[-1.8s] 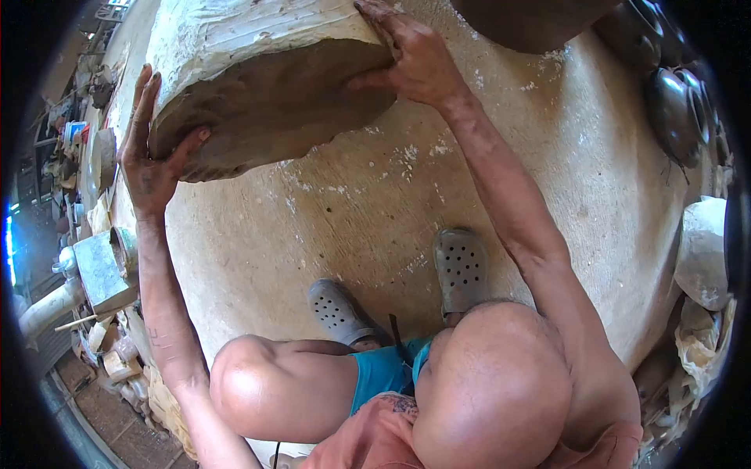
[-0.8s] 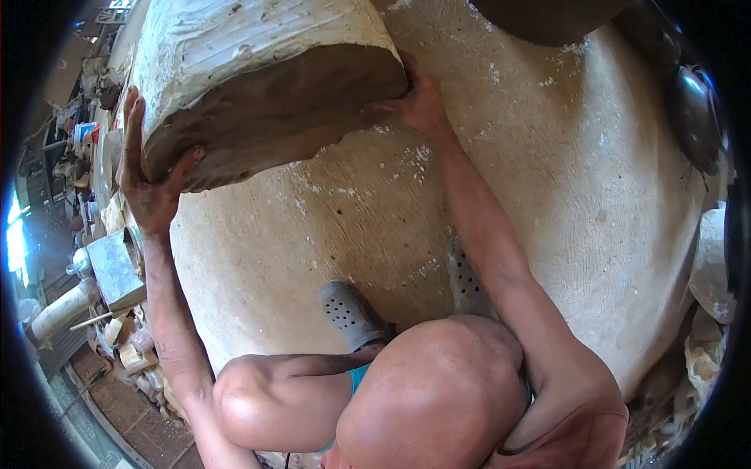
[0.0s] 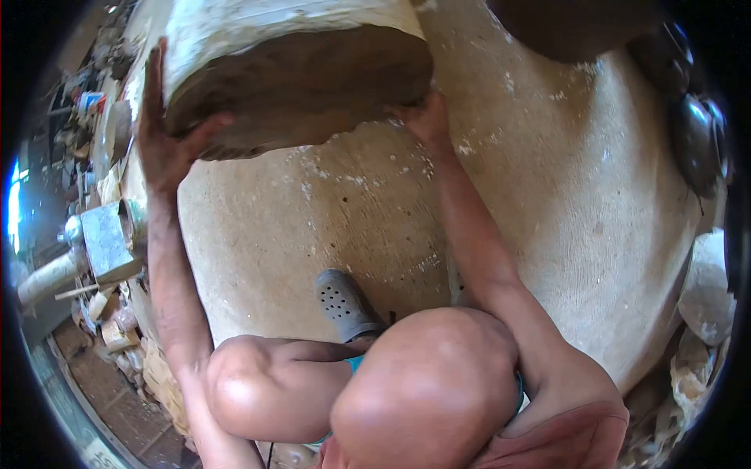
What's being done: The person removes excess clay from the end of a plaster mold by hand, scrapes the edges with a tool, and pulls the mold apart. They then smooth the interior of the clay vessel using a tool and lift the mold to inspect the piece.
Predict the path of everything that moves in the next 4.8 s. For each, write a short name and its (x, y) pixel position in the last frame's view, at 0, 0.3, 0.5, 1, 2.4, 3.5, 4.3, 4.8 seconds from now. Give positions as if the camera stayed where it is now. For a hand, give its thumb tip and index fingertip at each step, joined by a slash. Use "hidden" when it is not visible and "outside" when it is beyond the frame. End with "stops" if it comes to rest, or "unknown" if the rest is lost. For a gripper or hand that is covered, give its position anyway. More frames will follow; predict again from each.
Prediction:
left hand: (229, 108)/(161, 42) (247, 164)/(198, 162) (307, 150)/(276, 133) (312, 137)/(287, 131) (285, 137)/(277, 133) (312, 137)/(288, 129) (316, 136)/(297, 143) (318, 139)/(300, 152)
right hand: (381, 105)/(397, 80) (408, 116)/(433, 78) (419, 125)/(445, 88) (411, 124)/(437, 87) (408, 122)/(437, 84) (378, 113)/(429, 91) (361, 118)/(405, 107) (366, 131)/(397, 120)

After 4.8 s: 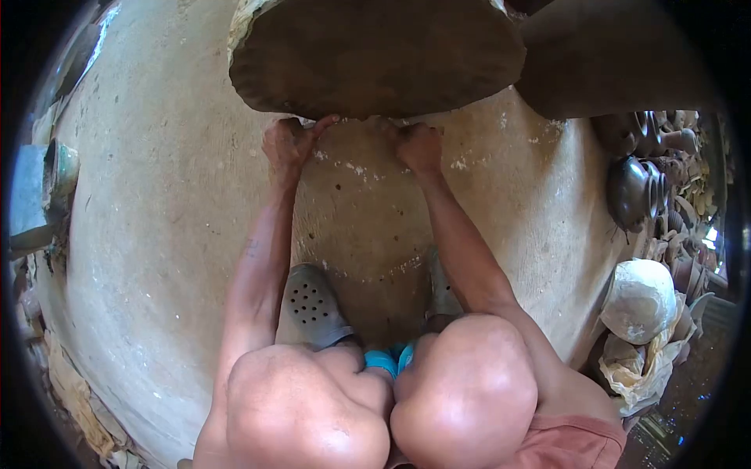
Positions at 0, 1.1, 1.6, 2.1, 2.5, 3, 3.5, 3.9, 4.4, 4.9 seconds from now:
left hand: (340, 115)/(304, 124) (349, 114)/(319, 130) (348, 113)/(319, 129) (341, 131)/(311, 146) (333, 152)/(323, 136) (338, 154)/(324, 137) stops
right hand: (383, 123)/(406, 124) (366, 112)/(389, 123) (371, 114)/(388, 123) (408, 121)/(429, 122) (407, 109)/(432, 100) (435, 102)/(449, 88) (441, 98)/(468, 76) (449, 94)/(472, 72) (461, 81)/(490, 60) (467, 76)/(493, 55)

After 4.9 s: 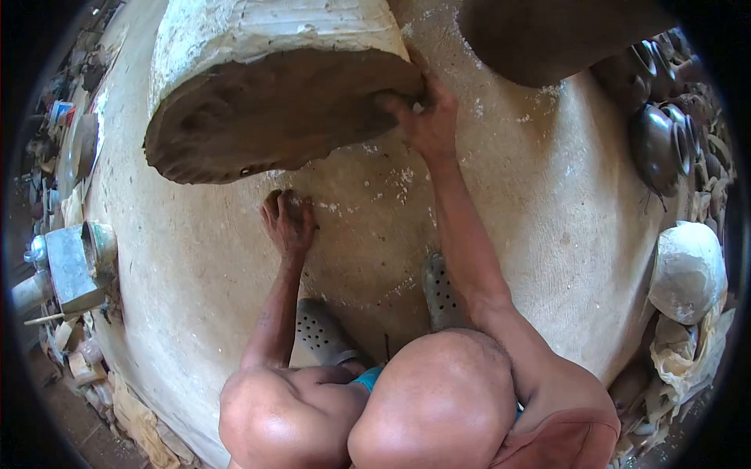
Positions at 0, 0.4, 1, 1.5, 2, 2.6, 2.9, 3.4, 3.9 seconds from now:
left hand: (308, 197)/(290, 187) (308, 197)/(290, 187) (306, 198)/(289, 187) (303, 200)/(285, 190) (299, 201)/(282, 190) (297, 204)/(281, 192) (296, 208)/(280, 195) (291, 210)/(277, 196) (291, 213)/(276, 196)
right hand: (373, 93)/(404, 50) (375, 85)/(407, 44) (349, 78)/(386, 30) (332, 80)/(371, 18) (295, 75)/(324, 4) (231, 107)/(218, 37) (239, 99)/(211, 27) (212, 102)/(169, 50) (198, 123)/(143, 80)

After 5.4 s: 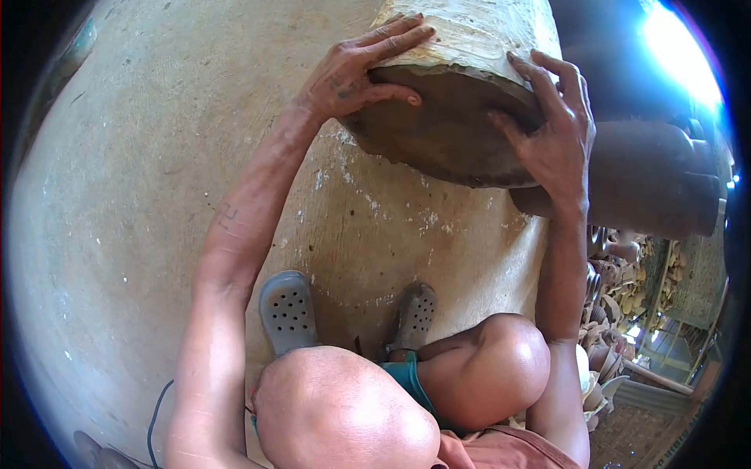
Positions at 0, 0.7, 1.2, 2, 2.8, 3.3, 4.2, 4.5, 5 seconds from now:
left hand: (415, 99)/(432, 27) (435, 90)/(438, 26) (446, 89)/(444, 21) (390, 95)/(373, 42) (374, 103)/(354, 53) (374, 97)/(348, 54) (368, 122)/(346, 78) (364, 118)/(359, 101) (360, 115)/(347, 80)

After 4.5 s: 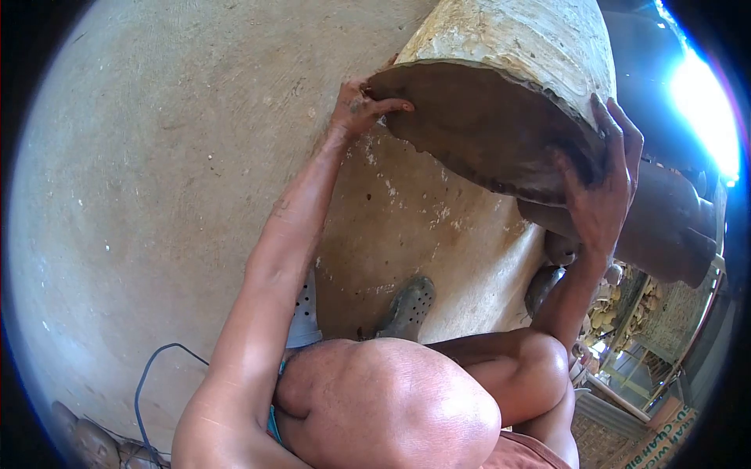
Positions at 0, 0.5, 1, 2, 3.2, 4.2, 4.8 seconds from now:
excess brown clay strips: hidden hidden hidden hidden hidden (588, 172) (563, 186)
left hand: (408, 102)/(404, 82) (408, 98)/(398, 57) (409, 120)/(398, 69) (360, 167)/(349, 116) (371, 177)/(366, 118) (553, 137)/(621, 107) (553, 180)/(570, 190)
right hand: (556, 147)/(595, 95) (558, 145)/(594, 96) (559, 151)/(600, 101) (501, 185)/(515, 176) (527, 189)/(551, 182) (568, 205)/(592, 205) (549, 203)/(561, 211)

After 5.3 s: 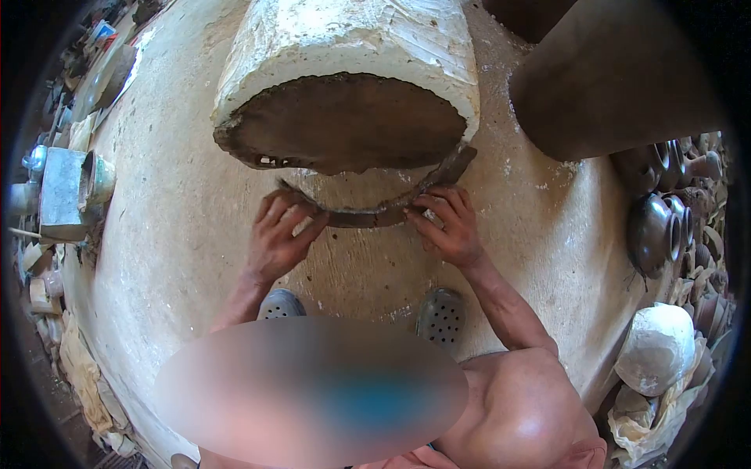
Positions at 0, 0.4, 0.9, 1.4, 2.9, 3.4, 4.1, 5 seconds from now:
excess brown clay strips: (370, 218) (376, 240) (376, 240) (376, 240) (344, 224) (351, 249) (372, 244) (389, 257)
left hand: (312, 223)/(326, 213) (251, 158)/(205, 140) (255, 179)/(256, 174) (263, 188)/(236, 166) (325, 180)/(328, 180) (351, 270)/(341, 256) (382, 285)/(371, 277) outside
right hand: (421, 222)/(411, 211) (436, 215)/(428, 191) (441, 169)/(452, 159) (405, 208)/(415, 188) (350, 186)/(360, 172) (369, 258)/(371, 243) (412, 158)/(442, 137) (502, 181)/(498, 166)

